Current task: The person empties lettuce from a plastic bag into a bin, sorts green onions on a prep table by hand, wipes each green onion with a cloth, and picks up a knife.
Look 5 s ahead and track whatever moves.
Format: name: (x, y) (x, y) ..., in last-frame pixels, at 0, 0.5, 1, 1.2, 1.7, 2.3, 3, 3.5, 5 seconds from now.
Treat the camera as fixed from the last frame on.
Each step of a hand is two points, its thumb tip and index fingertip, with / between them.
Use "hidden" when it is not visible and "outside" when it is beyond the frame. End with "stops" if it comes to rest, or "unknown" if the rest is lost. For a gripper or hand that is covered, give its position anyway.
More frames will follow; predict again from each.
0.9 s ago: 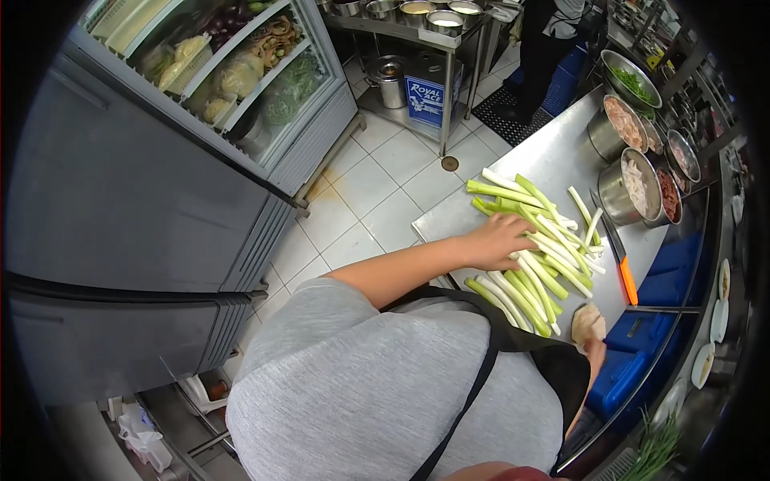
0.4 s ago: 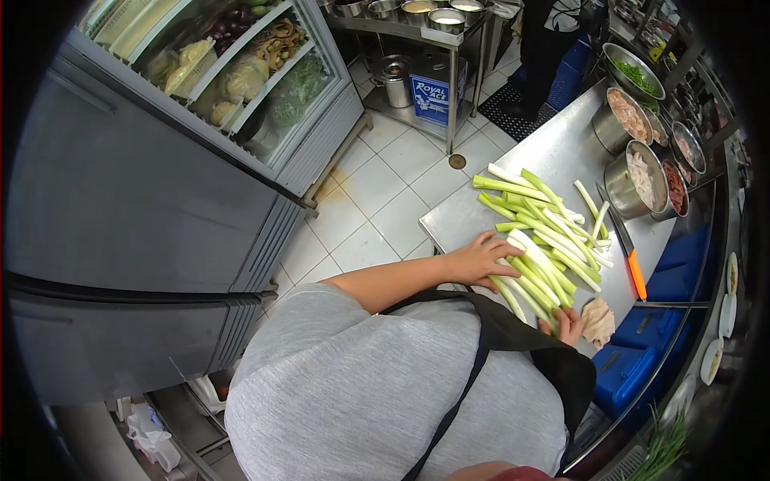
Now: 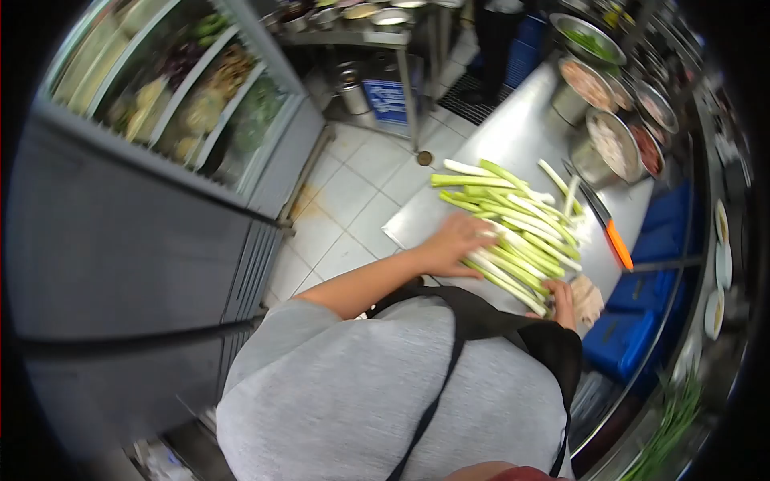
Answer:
orange-handled knife: (604, 221) (604, 221) (604, 221) (604, 221) (604, 221) (605, 216) (608, 305) (582, 316) (529, 430)
bunch of trimmed green onions: (511, 234) (513, 233) (517, 230) (518, 231) (519, 232) (520, 233) (533, 238) stops
short green onion stalk: (570, 198) (570, 198) (579, 192) (594, 190) (586, 247) stops
left hand: (479, 270)/(495, 240) (469, 164)/(461, 149) (518, 166)/(517, 151) (531, 176)/(530, 170) (544, 150)/(546, 171) (547, 150)/(548, 169) (477, 287)/(487, 288) (482, 277)/(493, 280) (584, 293)/(594, 285)
right hand: (531, 312)/(548, 286) (602, 244)/(609, 235) (570, 204)/(582, 191) (585, 197)/(600, 184) (561, 190)/(563, 176) (597, 215)/(604, 201) (589, 319)/(608, 317) (566, 328)/(573, 327) (517, 445)/(515, 446)

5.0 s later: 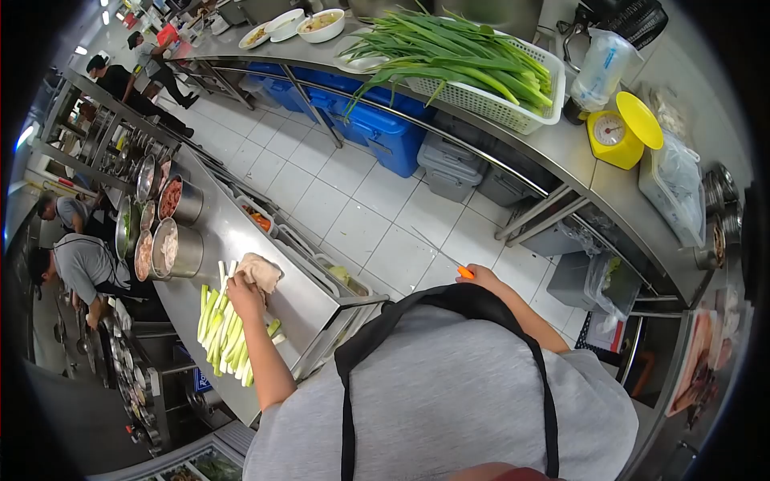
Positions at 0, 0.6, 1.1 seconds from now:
orange-handled knife: (449, 259) (318, 229) (216, 243)
beige cloth: (260, 273) (219, 303) (217, 336)
left hand: (251, 283)/(243, 273) (216, 308)/(213, 302) (233, 336)/(231, 331)
right hand: (455, 280)/(464, 277) (351, 254)/(349, 234) (240, 255)/(232, 236)

